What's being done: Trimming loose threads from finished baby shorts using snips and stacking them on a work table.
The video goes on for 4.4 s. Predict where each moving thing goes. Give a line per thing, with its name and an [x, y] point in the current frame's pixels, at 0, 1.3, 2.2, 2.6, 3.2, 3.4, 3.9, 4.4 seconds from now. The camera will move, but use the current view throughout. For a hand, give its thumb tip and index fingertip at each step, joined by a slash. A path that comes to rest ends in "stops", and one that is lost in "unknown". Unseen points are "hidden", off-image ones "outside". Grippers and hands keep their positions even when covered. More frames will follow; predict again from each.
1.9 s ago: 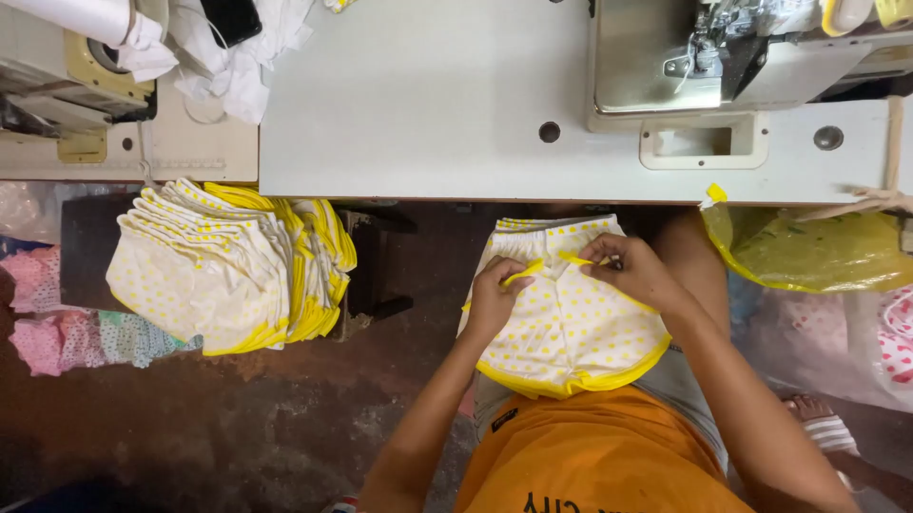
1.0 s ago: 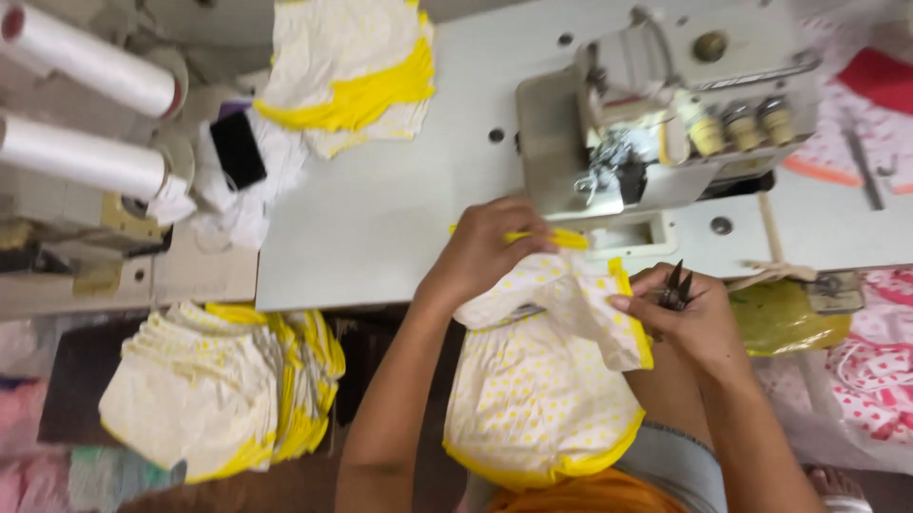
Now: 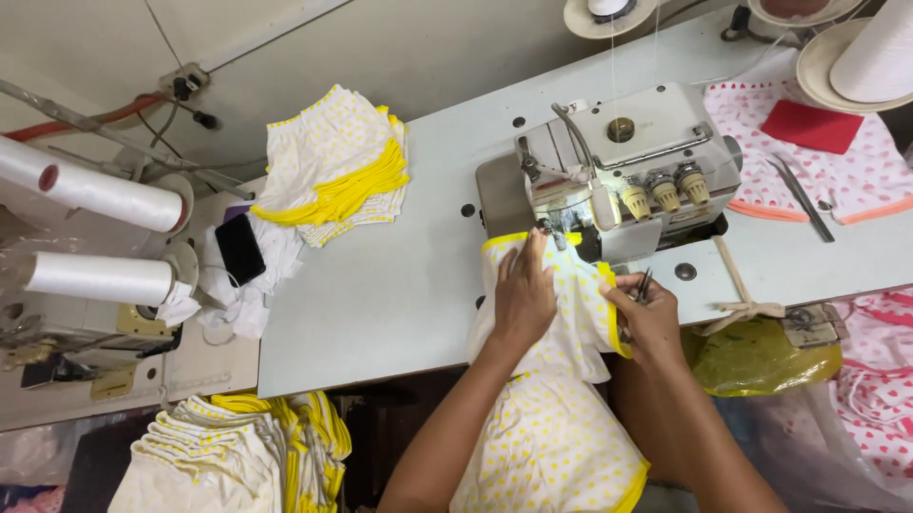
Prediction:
black thread snips: [642, 289] [634, 280] [640, 273] [641, 272] [638, 274] [646, 268] [629, 287] [618, 272]
yellow polka-dot baby shorts: [553, 306] [549, 304] [555, 295] [553, 299] [557, 299] [559, 296] [523, 230] [498, 214]
left hand: [549, 267]/[540, 234] [556, 229]/[549, 210] [526, 209]/[541, 188] [543, 211]/[542, 207] [571, 264]/[575, 262] [557, 267]/[513, 247] [554, 297]/[575, 273] [499, 285]/[521, 241]
right hand: [602, 290]/[611, 287] [595, 286]/[605, 279] [601, 281]/[610, 274] [608, 268]/[610, 273] [604, 266]/[604, 268] [610, 265]/[608, 268] [587, 285]/[587, 286] [576, 262]/[592, 286]

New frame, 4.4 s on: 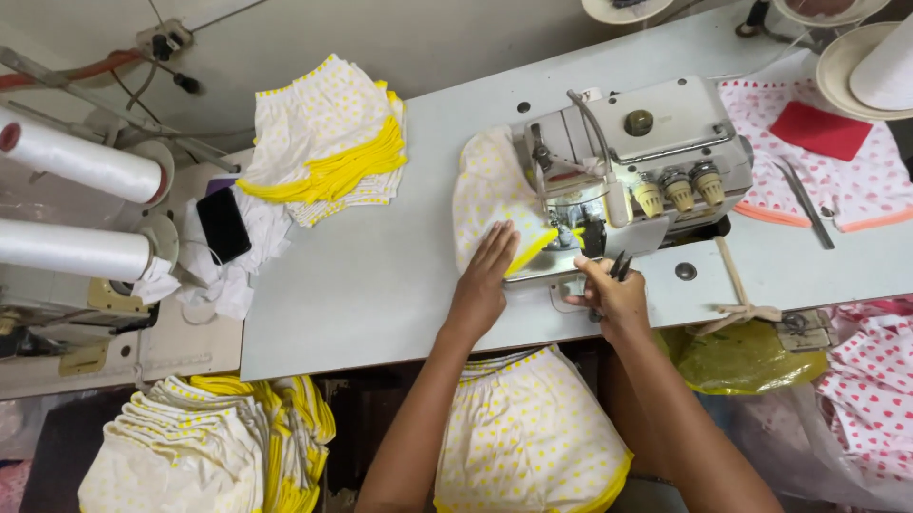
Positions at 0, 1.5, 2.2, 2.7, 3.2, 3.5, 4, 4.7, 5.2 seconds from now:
black thread snips: [618, 271] [601, 298] [583, 295] [586, 354] [490, 326] [507, 364] [578, 422] [558, 465] [574, 398]
yellow polka-dot baby shorts: [496, 204] [536, 276] [529, 305] [533, 382] [405, 286] [403, 275] stops
yellow polka-dot baby shorts: [528, 435] [528, 435] [528, 435] [528, 435] [528, 435] [528, 435] [534, 470] [537, 443] [538, 447]
left hand: [494, 279]/[520, 235] [541, 249]/[543, 223] [510, 278]/[489, 229] [524, 360]/[521, 349] [278, 361]/[278, 359] [379, 389]/[383, 374] [489, 453]/[492, 448] [484, 415]/[490, 377] [512, 429]/[508, 430]
right hand: [575, 258]/[590, 283] [571, 285]/[588, 274] [562, 298]/[555, 277] [556, 373]/[562, 367] [438, 312]/[446, 312] [486, 370]/[497, 363] [566, 439]/[566, 439] [552, 494]/[546, 482] [548, 420]/[550, 408]

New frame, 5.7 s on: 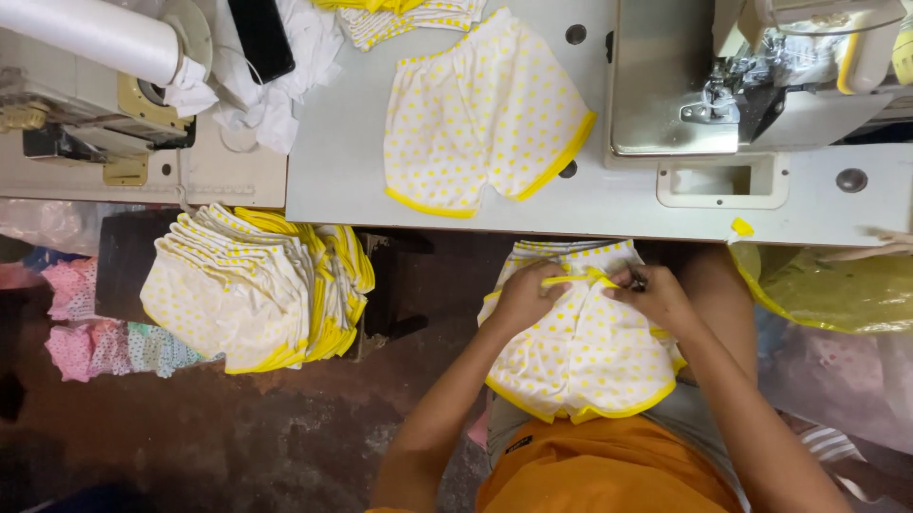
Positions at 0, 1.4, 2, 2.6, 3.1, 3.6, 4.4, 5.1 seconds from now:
black thread snips: [635, 282] [803, 214] [792, 216] [800, 183] [794, 177] [818, 169] [790, 190] [745, 177]
yellow polka-dot baby shorts: [581, 339] [661, 214] [665, 196] [657, 179] [669, 178] [661, 171] [637, 43] [631, 164]
left hand: [566, 285]/[564, 278] [703, 137]/[704, 122] [684, 141]/[699, 86] [689, 60]/[683, 53] [680, 131]/[676, 129] [572, 201]/[577, 146] [610, 151]/[649, 95] [622, 174]/[631, 177]
right hand: [605, 293]/[612, 282] [734, 208]/[760, 188] [740, 193]/[745, 192] [742, 169]/[747, 167] [742, 157]/[736, 165] [762, 153]/[746, 157] [744, 161]/[728, 197] [688, 173]/[697, 173]

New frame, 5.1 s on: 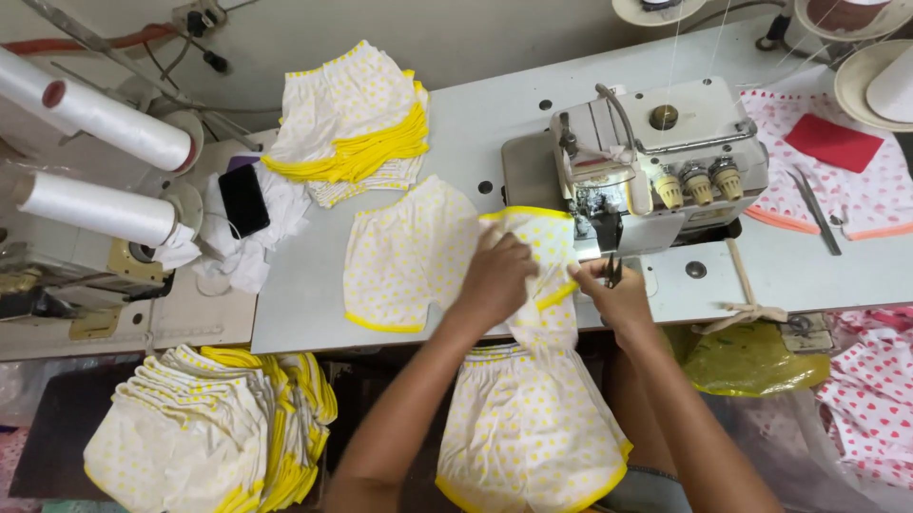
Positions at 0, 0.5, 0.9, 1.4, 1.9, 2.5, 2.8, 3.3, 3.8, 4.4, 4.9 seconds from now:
black thread snips: [612, 271] [638, 291] [553, 244] [576, 253] [604, 325] [484, 313] [592, 485] [580, 377] [567, 424] [552, 365] [574, 351]
yellow polka-dot baby shorts: [536, 271] [559, 273] [535, 255] [544, 297] [509, 414] [411, 254] stops
left hand: [527, 278]/[534, 279] [571, 246]/[566, 215] [533, 209]/[542, 171] [520, 253]/[514, 241] [470, 408]/[479, 376] [353, 336]/[359, 315] outside/[483, 496] [482, 392]/[480, 373] [489, 422]/[488, 410] [501, 391]/[493, 380] [488, 374]/[483, 366]
right hand: [572, 272]/[581, 271] [610, 282]/[618, 279] [540, 247]/[542, 244] [573, 264]/[567, 248] [580, 345]/[566, 336] [473, 314]/[461, 300] [587, 504]/[569, 468] [576, 387]/[578, 377] [552, 438]/[543, 436] [537, 387]/[537, 378] [547, 375]/[549, 363]

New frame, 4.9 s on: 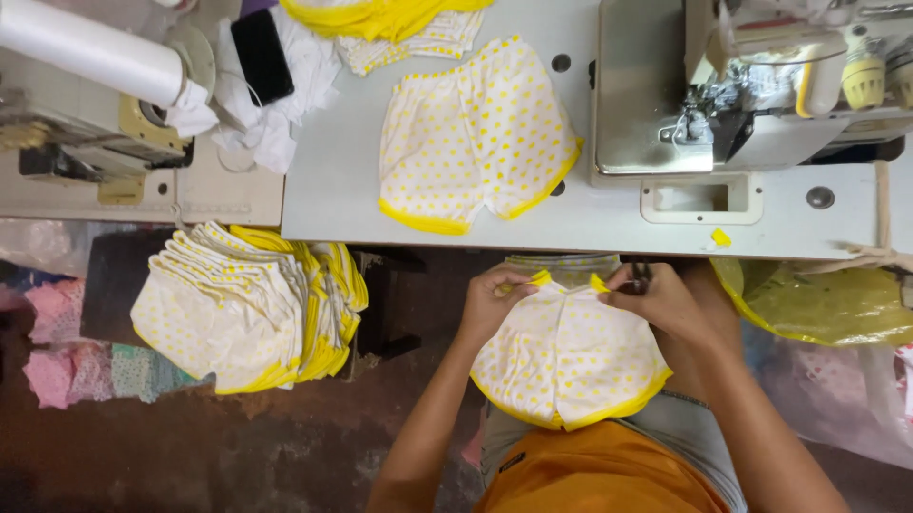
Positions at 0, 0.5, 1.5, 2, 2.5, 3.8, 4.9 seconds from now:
black thread snips: [639, 276] [773, 229] [781, 204] [780, 193] [764, 195] [762, 202] [749, 215]
yellow polka-dot baby shorts: [568, 351] [640, 226] [629, 203] [632, 195] [631, 197] [610, 62] [637, 186]
left hand: [537, 290]/[532, 281] [696, 155]/[694, 136] [668, 100]/[678, 36] [661, 71]/[665, 67] [724, 148]/[734, 142] [618, 126]/[616, 95] [677, 153]/[678, 111]
right hand: [602, 298]/[605, 285] [713, 227]/[729, 210] [728, 184]/[729, 190] [725, 178]/[727, 181] [725, 170]/[711, 180] [720, 171]/[704, 209] [712, 187]/[711, 198]

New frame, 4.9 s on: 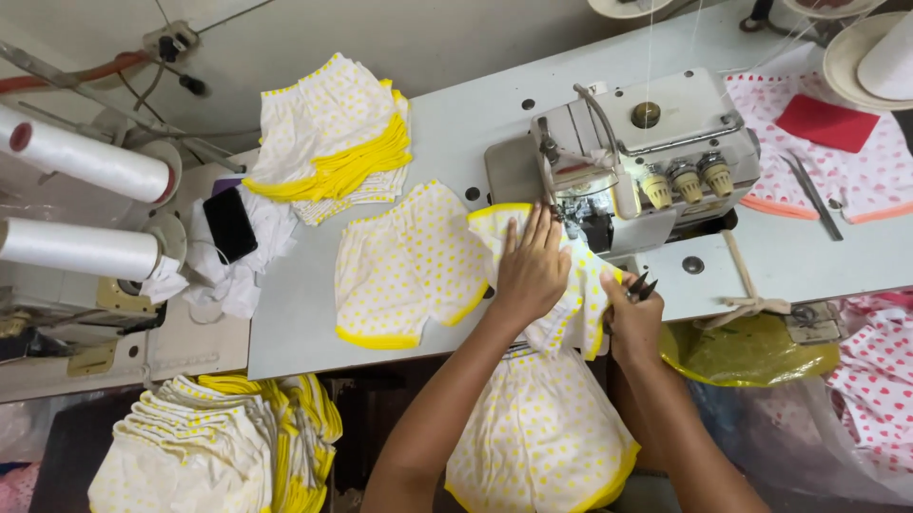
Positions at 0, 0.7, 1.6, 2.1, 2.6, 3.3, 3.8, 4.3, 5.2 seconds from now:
black thread snips: [641, 289] [578, 332] [567, 307] [475, 308] [593, 501] [585, 446] [547, 386] [553, 376] [651, 336]
yellow polka-dot baby shorts: [556, 278] [537, 300] [480, 380] [396, 258] [409, 271] stops
yellow polka-dot baby shorts: [542, 432] [542, 432] [542, 432] [542, 432] [532, 423] [533, 431] [545, 443] [545, 441] [538, 341]
left hand: [565, 252]/[558, 221] [521, 271]/[520, 231] [379, 362]/[377, 341] [346, 345]/[358, 335] outside/[500, 502] [497, 498]/[499, 490] [497, 404]/[496, 398] [497, 395]/[494, 390] [522, 297]/[520, 286]
right hand: [604, 272]/[610, 280] [560, 341]/[561, 314] [537, 320]/[532, 304] [462, 306]/[449, 301] [588, 509]/[565, 481] [572, 461]/[575, 466] [537, 401]/[537, 382] [537, 386]/[540, 377] [590, 347]/[604, 326]

